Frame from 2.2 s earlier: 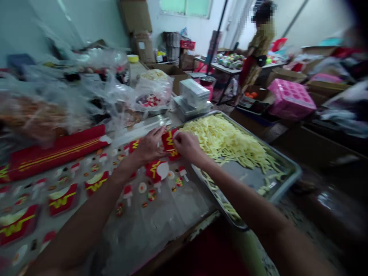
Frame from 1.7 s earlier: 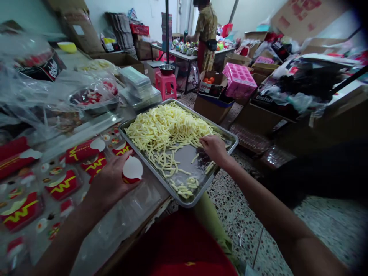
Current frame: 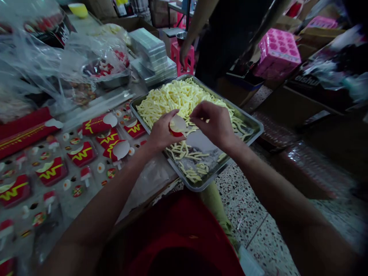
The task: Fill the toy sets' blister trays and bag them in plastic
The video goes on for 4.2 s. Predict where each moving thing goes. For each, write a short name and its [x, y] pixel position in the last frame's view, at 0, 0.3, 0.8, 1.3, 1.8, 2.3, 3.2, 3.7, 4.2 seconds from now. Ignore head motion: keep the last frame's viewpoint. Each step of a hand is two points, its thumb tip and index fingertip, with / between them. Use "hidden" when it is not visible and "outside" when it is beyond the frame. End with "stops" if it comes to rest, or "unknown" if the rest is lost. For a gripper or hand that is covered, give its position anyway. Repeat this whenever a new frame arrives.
red toy fry carton: [177, 127] [161, 126] [156, 139] [177, 151] [181, 140] [171, 140] [151, 140] [159, 149] hidden
left hand: [186, 137]/[180, 111] [172, 137]/[162, 109] [167, 150]/[159, 122] [180, 157]/[180, 134] [181, 149]/[182, 128] [188, 132]/[182, 117] [164, 151]/[155, 124] [170, 161]/[161, 133] [144, 156]/[134, 138]
right hand: [191, 122]/[186, 119] [184, 156]/[182, 159] [196, 142]/[195, 141] [202, 156]/[200, 159] [198, 135]/[195, 135] [177, 126]/[174, 120] [194, 143]/[191, 145] [188, 148]/[189, 149] [147, 157]/[147, 162]

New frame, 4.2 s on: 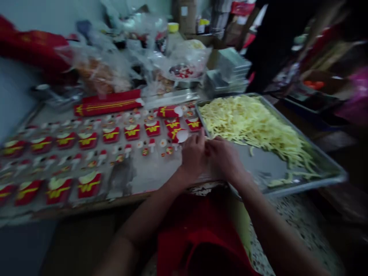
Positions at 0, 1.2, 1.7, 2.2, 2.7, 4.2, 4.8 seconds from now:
red toy fry carton: [178, 136] [178, 136] [167, 148] [185, 149] [213, 136] [226, 131] [219, 135]
left hand: [205, 145]/[205, 128] [120, 187]/[119, 172] unknown
right hand: [209, 148]/[205, 152] [149, 147]/[149, 146] [171, 154]/[175, 156] [225, 142]/[231, 146] [232, 147]/[232, 146] [289, 179]/[280, 180] [254, 151]/[252, 148]

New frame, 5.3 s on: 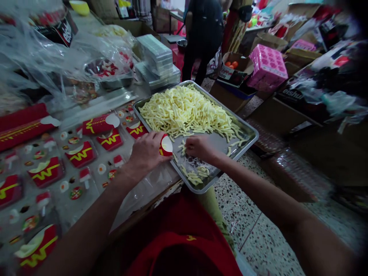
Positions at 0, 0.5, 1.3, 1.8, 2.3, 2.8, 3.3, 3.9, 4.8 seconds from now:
red toy fry carton: [166, 146] [182, 143] [157, 139] [160, 138] [172, 141] [184, 152] [192, 146] [187, 144] [82, 228]
left hand: [171, 155]/[166, 135] [185, 148]/[183, 131] [170, 146]/[156, 129] [172, 146]/[158, 128] [181, 151]/[171, 129] [188, 162]/[184, 142] [198, 153]/[192, 137] [197, 154]/[186, 133] [94, 233]/[76, 215]
right hand: [187, 149]/[185, 150] [186, 144]/[185, 141] [204, 128]/[198, 124] [209, 137]/[203, 137] [212, 148]/[210, 151] [210, 158]/[209, 158] unknown

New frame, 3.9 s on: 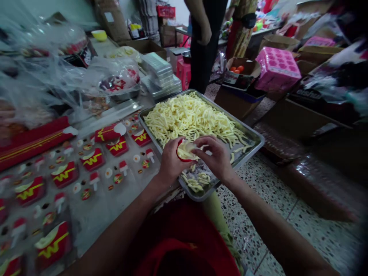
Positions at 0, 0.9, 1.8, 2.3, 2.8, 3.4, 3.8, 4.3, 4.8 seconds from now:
red toy fry carton: [186, 151] [87, 228] [91, 211] stops
red toy fry carton: hidden hidden [113, 130] [126, 135] [144, 152] [178, 159] [190, 157] [199, 134] [190, 129]
left hand: [196, 160]/[185, 140] [99, 233]/[85, 215] [117, 137]/[116, 127] [131, 147]/[132, 131] [155, 160]/[146, 133] [184, 171]/[181, 141] [192, 169]/[191, 146] [208, 141]/[202, 119] [209, 138]/[197, 117]
right hand: [192, 152]/[193, 148] [92, 212]/[88, 216] [113, 132]/[117, 133] [127, 149]/[129, 149] [218, 152]/[210, 148] [211, 165]/[211, 170] [211, 165]/[207, 162] [199, 130]/[197, 132] [195, 129]/[193, 121]

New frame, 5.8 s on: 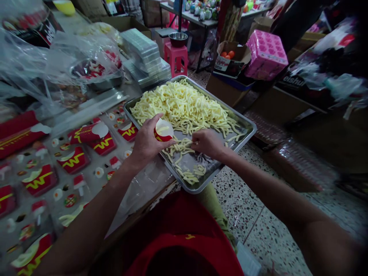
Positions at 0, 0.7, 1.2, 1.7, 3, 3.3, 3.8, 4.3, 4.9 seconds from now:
red toy fry carton: [163, 131] [174, 142] [175, 127] [156, 121] [179, 145] [161, 159] [123, 194] [127, 197] [127, 197]
left hand: [176, 142]/[164, 115] [179, 154]/[175, 128] [184, 132]/[176, 110] [171, 132]/[156, 107] [183, 155]/[177, 130] [164, 159]/[154, 140] [131, 213]/[100, 189] [111, 192]/[94, 171] [94, 144]/[92, 123]
right hand: [194, 144]/[193, 145] [188, 136]/[187, 137] [175, 122]/[169, 121] [183, 146]/[179, 140] [184, 140]/[185, 141] [159, 166]/[159, 170] [127, 187]/[124, 195] [98, 146]/[104, 149] [91, 132]/[97, 135]

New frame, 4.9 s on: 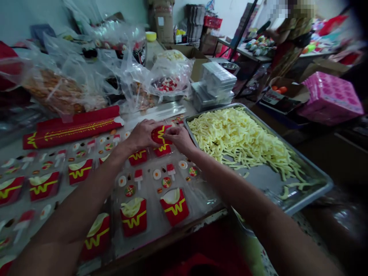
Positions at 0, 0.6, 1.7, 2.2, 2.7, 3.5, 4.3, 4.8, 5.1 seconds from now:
red toy fry carton: [162, 135] [183, 155] [235, 170] [236, 146] [210, 140] [216, 147] [232, 161] [234, 170] [240, 173]
left hand: [159, 145]/[161, 127] [193, 164]/[186, 139] [236, 183]/[232, 156] [235, 156]/[240, 134] [217, 152]/[211, 129] [223, 160]/[219, 134] [237, 174]/[235, 145] [237, 183]/[239, 155] [240, 186]/[242, 159]
right hand: [162, 135]/[165, 139] [236, 165]/[223, 159] [249, 164]/[250, 167] [246, 149]/[238, 146] [229, 156]/[228, 154] [243, 177]/[235, 172] [271, 187]/[264, 185] [259, 192]/[254, 196] [253, 173]/[250, 169]

